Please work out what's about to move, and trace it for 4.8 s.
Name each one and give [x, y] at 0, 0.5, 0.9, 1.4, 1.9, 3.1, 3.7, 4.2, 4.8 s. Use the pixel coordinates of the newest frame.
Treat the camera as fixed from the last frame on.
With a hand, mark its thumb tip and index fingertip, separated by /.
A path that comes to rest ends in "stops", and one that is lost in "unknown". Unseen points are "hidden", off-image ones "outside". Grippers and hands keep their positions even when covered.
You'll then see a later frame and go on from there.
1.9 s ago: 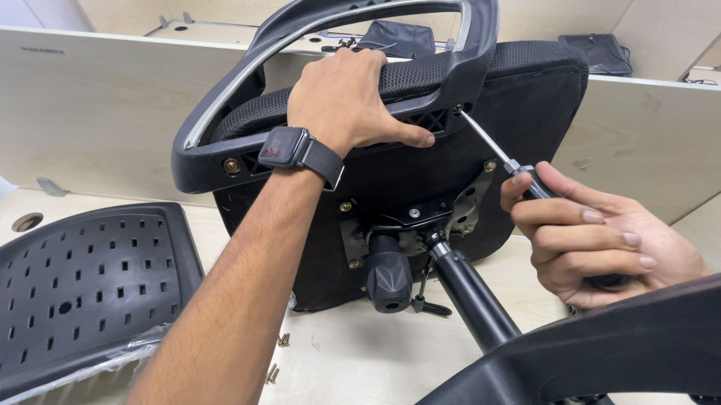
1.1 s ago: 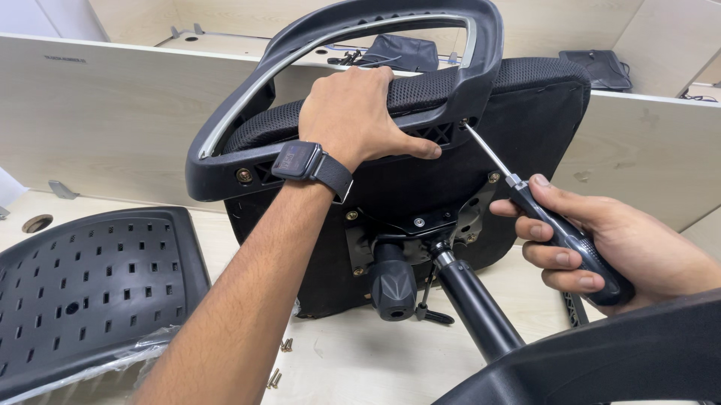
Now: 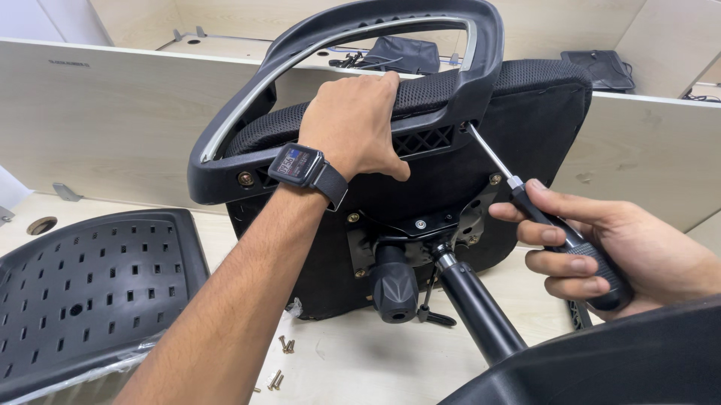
black-handled screwdriver: [533, 205] [542, 201] [537, 200] [552, 199] [545, 201] [538, 203] stops
left hand: [400, 171]/[377, 111] [397, 171]/[381, 102] [396, 169]/[380, 107] [403, 170]/[385, 106] [405, 166]/[384, 105] [406, 161]/[384, 90] stops
right hand: [536, 180]/[498, 215] [557, 178]/[525, 203] [554, 177]/[504, 205] [559, 179]/[518, 195] [558, 183]/[510, 200] [557, 183]/[504, 202] [558, 184]/[509, 204] [553, 186]/[499, 208] [553, 188]/[499, 207]

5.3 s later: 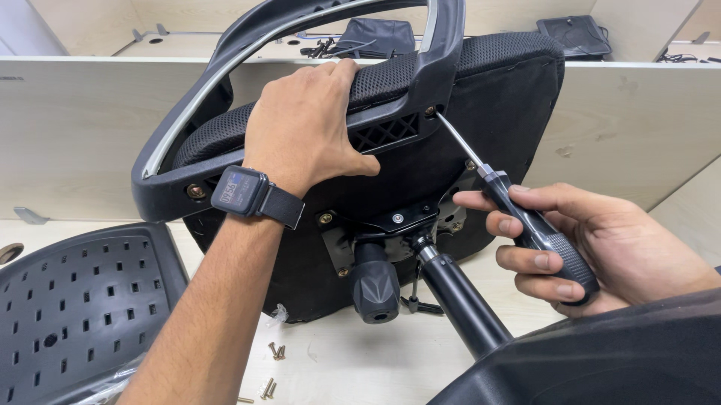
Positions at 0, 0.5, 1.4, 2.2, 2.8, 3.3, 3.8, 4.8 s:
black-handled screwdriver: [502, 192] [508, 194] [506, 194] [503, 201] [514, 206] [513, 205] [511, 207] [508, 201]
left hand: [370, 164]/[344, 81] [371, 162]/[343, 82] [431, 135]/[364, 72] [428, 135]/[357, 79] [437, 134]/[366, 72] [436, 135]/[365, 75] [436, 135]/[365, 75] [424, 141]/[360, 78]
right hand: [526, 192]/[476, 203] [528, 192]/[483, 199] [524, 191]/[483, 201] [513, 198]/[479, 208] [524, 203]/[493, 213] [523, 202]/[497, 215] [523, 201]/[495, 216] [521, 195]/[500, 211]

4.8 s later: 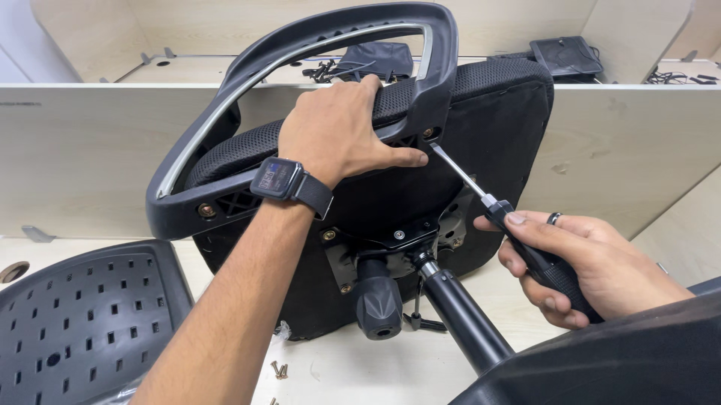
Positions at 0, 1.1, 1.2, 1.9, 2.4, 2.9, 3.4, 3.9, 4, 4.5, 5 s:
black-handled screwdriver: [507, 222] [510, 208] [514, 205] [504, 207] [505, 212] [506, 215] [507, 226] [489, 229] [475, 230] [467, 257] [488, 278]
brass screw: [428, 133] [431, 133] [429, 135] [425, 137] [431, 138] [431, 138] [411, 146] stops
left hand: [424, 164]/[361, 103] [435, 155]/[366, 115] [434, 154]/[365, 119] [429, 173]/[364, 120] [431, 176]/[367, 122] [433, 175]/[367, 126] [368, 232]/[366, 222] [317, 297]/[314, 287] [298, 342]/[297, 333] [267, 393]/[273, 383] outside/[252, 391]
right hand: [519, 216]/[499, 231] [523, 189]/[465, 215] [529, 193]/[473, 204] [522, 189]/[504, 211] [514, 185]/[502, 223] [515, 189]/[513, 220] [515, 196]/[496, 248] [481, 217]/[489, 258] [466, 224]/[475, 261] [459, 252]/[474, 279] [483, 274]/[492, 298]

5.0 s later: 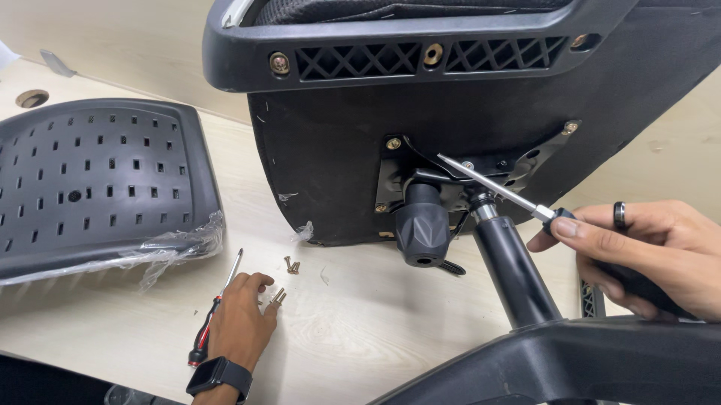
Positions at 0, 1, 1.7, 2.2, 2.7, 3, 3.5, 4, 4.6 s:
black-handled screwdriver: [561, 223] [573, 202] [575, 206] [568, 205] [568, 197] [571, 196] [570, 198] [573, 191] [572, 191]
brass screw: hidden hidden [264, 295] [242, 296] [333, 146] [430, 54] [442, 47] stops
left hand: [273, 308]/[266, 286] [266, 313]/[253, 299] [256, 313]/[250, 300] [258, 295]/[251, 297] [336, 170]/[322, 150] [446, 75]/[440, 63] [454, 69]/[448, 59] [452, 60]/[440, 57] [452, 47]/[438, 42]
right hand: [561, 217]/[555, 245] [577, 198]/[561, 230] [573, 204]/[562, 235] [575, 204]/[560, 231] [571, 194]/[559, 228] [575, 196]/[562, 226] [575, 199]/[563, 219] [574, 197]/[567, 220] [579, 190]/[564, 217]

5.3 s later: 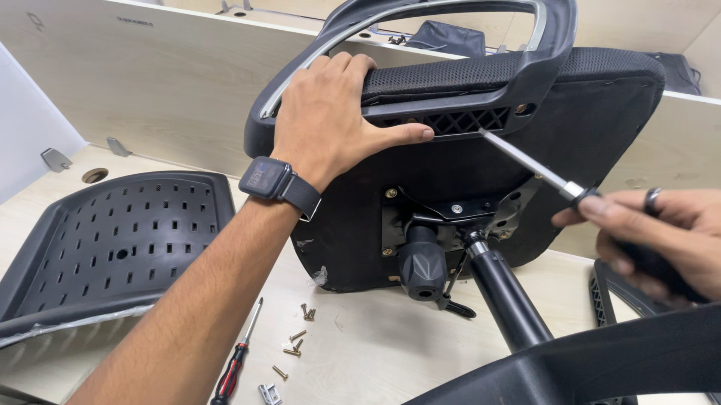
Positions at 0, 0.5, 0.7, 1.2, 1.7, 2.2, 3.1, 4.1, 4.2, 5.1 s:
black-handled screwdriver: [588, 202] [706, 68] [600, 119] [485, 185] [474, 215] [473, 214] [473, 217] [467, 225] [463, 224] [461, 225]
right hand: [583, 200]/[573, 223] [696, 105]/[667, 116] [654, 146]/[648, 138] [488, 208]/[494, 231] [473, 256]/[506, 212] [477, 255]/[507, 213] [494, 231]/[483, 242] [489, 229]/[462, 259] [486, 223]/[454, 250] [477, 218]/[433, 238]

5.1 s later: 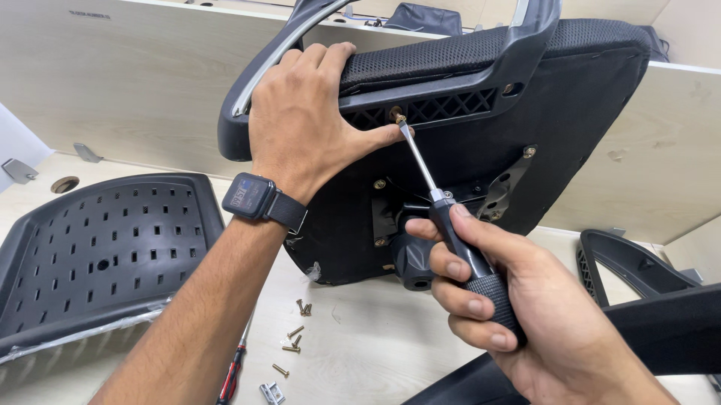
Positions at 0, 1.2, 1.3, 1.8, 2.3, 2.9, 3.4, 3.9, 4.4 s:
right hand: [465, 208]/[420, 231] [476, 204]/[422, 234] [480, 207]/[441, 239] [491, 189]/[442, 213] [475, 206]/[454, 187] [470, 194]/[419, 215] [468, 208]/[421, 228] [482, 208]/[462, 189] [456, 207]/[418, 232]

